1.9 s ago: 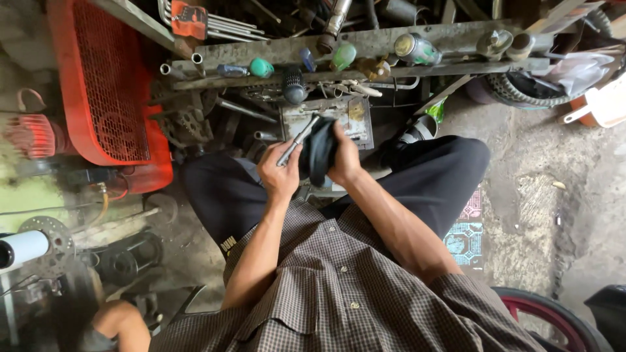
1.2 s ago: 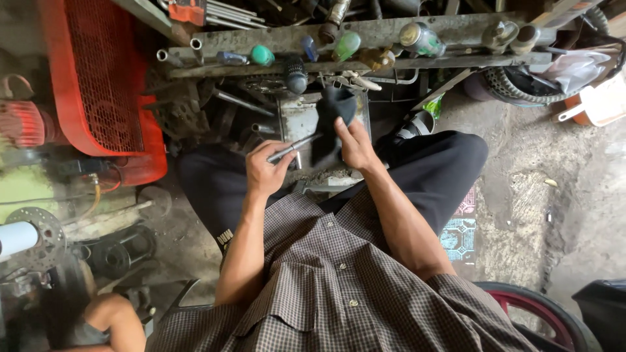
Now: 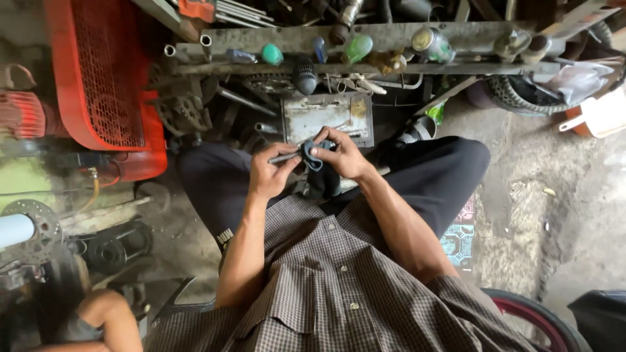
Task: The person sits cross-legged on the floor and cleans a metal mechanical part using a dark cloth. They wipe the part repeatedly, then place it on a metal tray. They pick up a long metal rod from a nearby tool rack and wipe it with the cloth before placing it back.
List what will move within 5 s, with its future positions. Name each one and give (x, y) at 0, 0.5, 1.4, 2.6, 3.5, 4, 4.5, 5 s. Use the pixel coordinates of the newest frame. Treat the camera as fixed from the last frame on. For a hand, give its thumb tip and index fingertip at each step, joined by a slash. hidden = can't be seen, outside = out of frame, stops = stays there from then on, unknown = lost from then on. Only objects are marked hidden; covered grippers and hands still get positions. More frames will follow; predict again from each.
metal T-handle socket wrench: (293, 156) (288, 153) (290, 142) (300, 156) (294, 139) (297, 139) (290, 130) (284, 128)
dark blue-grey cloth: (319, 163) (305, 146) (315, 128) (317, 169) (310, 156) (304, 158) (301, 151) (297, 153)
left hand: (298, 156)/(294, 149) (289, 151)/(288, 147) (293, 146)/(290, 140) (294, 173)/(307, 160) (299, 141)/(296, 131) (307, 141)/(299, 133) (296, 131)/(287, 131) (292, 131)/(285, 131)
right hand: (311, 149)/(314, 146) (308, 152)/(306, 137) (317, 131)/(312, 133) (310, 159)/(302, 156) (310, 144)/(301, 155) (296, 164)/(302, 149) (296, 158)/(302, 145) (293, 158)/(302, 145)

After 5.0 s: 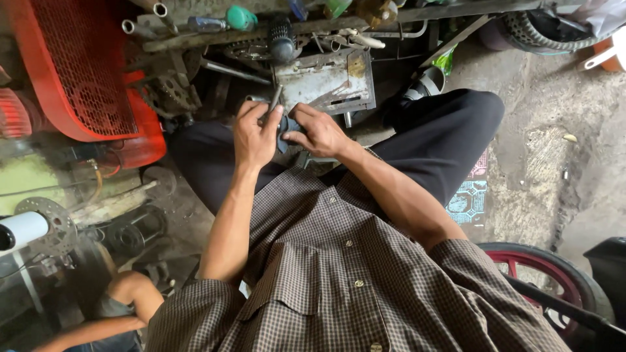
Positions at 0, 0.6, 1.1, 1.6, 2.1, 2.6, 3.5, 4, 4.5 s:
metal T-handle socket wrench: (272, 108) (270, 109) (264, 112) (236, 113) (265, 117) (277, 130) (266, 118) (258, 118) (258, 120)
dark blue-grey cloth: (289, 134) (298, 115) (292, 134) (314, 111) (302, 144) (310, 151) (300, 123) (303, 124) (303, 134)
left hand: (280, 111)/(274, 111) (278, 112)/(270, 114) (267, 113)/(260, 116) (244, 119)/(246, 120) (271, 115)/(269, 123) (277, 143)/(289, 123) (277, 117)/(277, 113) (267, 120)/(266, 114) (268, 123)/(268, 117)
right hand: (284, 139)/(294, 125) (290, 140)/(292, 122) (294, 141)/(304, 124) (333, 81)/(305, 90) (301, 122)/(287, 123) (302, 126)/(293, 138) (308, 96)/(296, 118) (301, 114)/(296, 122) (303, 141)/(296, 122)

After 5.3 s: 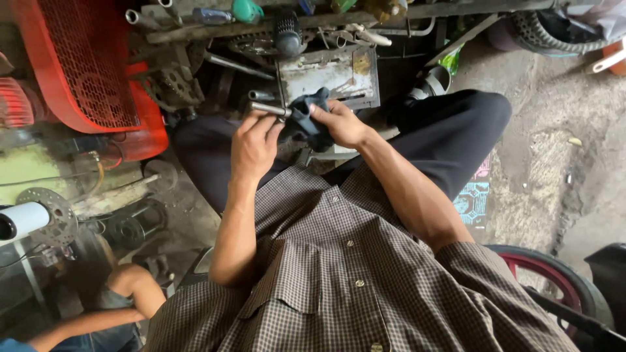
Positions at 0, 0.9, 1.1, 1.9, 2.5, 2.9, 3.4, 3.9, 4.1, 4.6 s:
metal T-handle socket wrench: (276, 110) (278, 117) (275, 116) (279, 129) (283, 124) (287, 126) (290, 140) (284, 126) (284, 126) (278, 127)
dark blue-grey cloth: (310, 117) (314, 105) (307, 125) (301, 150) (285, 143) (299, 148) (320, 160) (294, 145) (290, 141) (303, 154)
left hand: (280, 125)/(276, 116) (280, 122)/(282, 114) (284, 124)/(281, 112) (287, 138)/(292, 128) (289, 127)/(298, 125) (287, 125)/(297, 131) (293, 142)/(296, 143) (288, 126)/(298, 128) (284, 122)/(296, 124) (275, 120)/(286, 123)
right hand: (314, 103)/(301, 113) (338, 79)/(308, 93) (327, 94)/(300, 107) (296, 131)/(290, 136) (283, 143)/(288, 135) (301, 131)/(307, 138) (326, 133)/(309, 147) (294, 143)/(303, 137) (289, 145)/(298, 137) (303, 138)/(302, 137)

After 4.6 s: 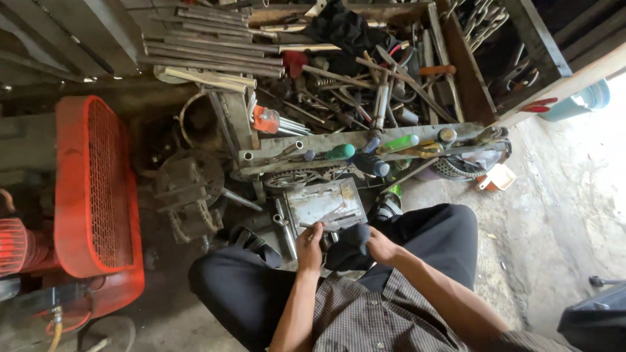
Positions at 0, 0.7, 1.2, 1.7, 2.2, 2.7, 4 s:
metal T-handle socket wrench: (320, 230) (312, 232) (322, 234) (320, 238) (337, 251) (321, 244) (317, 230)
dark blue-grey cloth: (350, 247) (339, 236) (342, 240) (340, 239) (337, 228) (340, 231) (352, 208)
left hand: (318, 224)/(325, 227) (304, 224)/(310, 226) (314, 224)/(326, 232) (338, 250)/(329, 238) (350, 269)/(345, 242) (296, 229)/(329, 229) (308, 229)/(308, 232)
right hand: (350, 233)/(344, 234) (347, 226)/(349, 230) (345, 247)/(343, 241) (342, 248)/(343, 240) (341, 219)/(335, 220) (345, 217)/(340, 219) (362, 202)/(356, 202)

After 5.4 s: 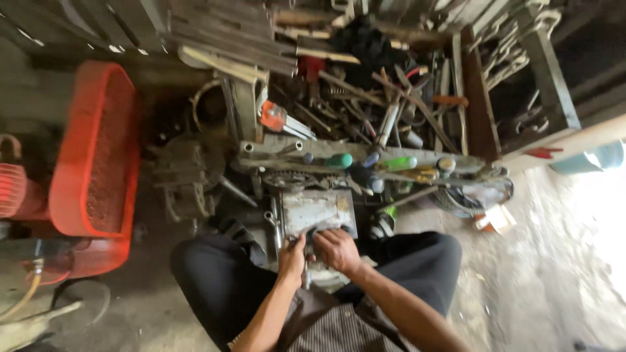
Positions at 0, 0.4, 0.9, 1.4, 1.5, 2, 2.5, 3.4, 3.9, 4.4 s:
metal T-handle socket wrench: (304, 250) (314, 253) (312, 257) (313, 251) (315, 249) (308, 244) (310, 244) (320, 248) (304, 243) (317, 247)
dark blue-grey cloth: (322, 240) (327, 254) (329, 275) (328, 262) (329, 261) (324, 248) (328, 255) (329, 272) (322, 239) (329, 268)
left hand: (302, 233)/(302, 233) (307, 252)/(313, 241) (296, 249)/(299, 244) (314, 251)/(307, 240) (318, 250)/(315, 243) (313, 242)/(311, 245) (315, 243)/(311, 241) (323, 248)/(324, 246) (306, 237)/(308, 237) (323, 248)/(323, 247)
right hand: (316, 248)/(318, 242) (323, 245)/(328, 245) (321, 266)/(320, 259) (326, 256)/(327, 252) (327, 258)/(328, 256) (323, 252)/(334, 247) (326, 250)/(326, 245) (325, 245)/(317, 255) (321, 249)/(326, 244) (322, 250)/(318, 263)

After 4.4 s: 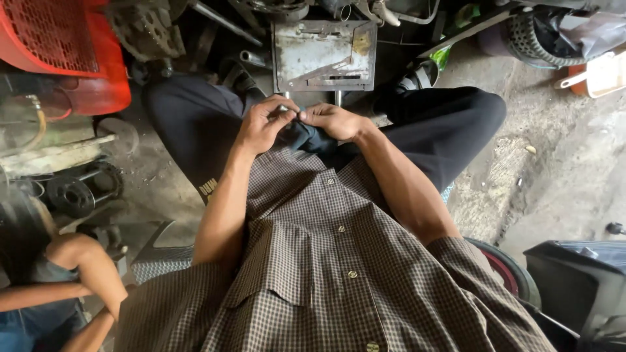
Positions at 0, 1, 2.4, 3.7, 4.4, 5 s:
metal T-handle socket wrench: (289, 110) (270, 90) (270, 97) (292, 115) (319, 113) (287, 90)
dark blue-grey cloth: (307, 138) (324, 113) (305, 115) (313, 107) (330, 108) (340, 88)
left hand: (296, 114)/(298, 112) (239, 80)/(249, 83) (277, 101)/(261, 82) (301, 134)/(269, 69) (334, 160)/(314, 83) (280, 94)/(274, 100)
right hand: (300, 116)/(297, 131) (327, 92)/(318, 109) (316, 100)/(312, 99) (317, 89)/(313, 81) (329, 79)/(329, 82) (347, 73)/(352, 76)

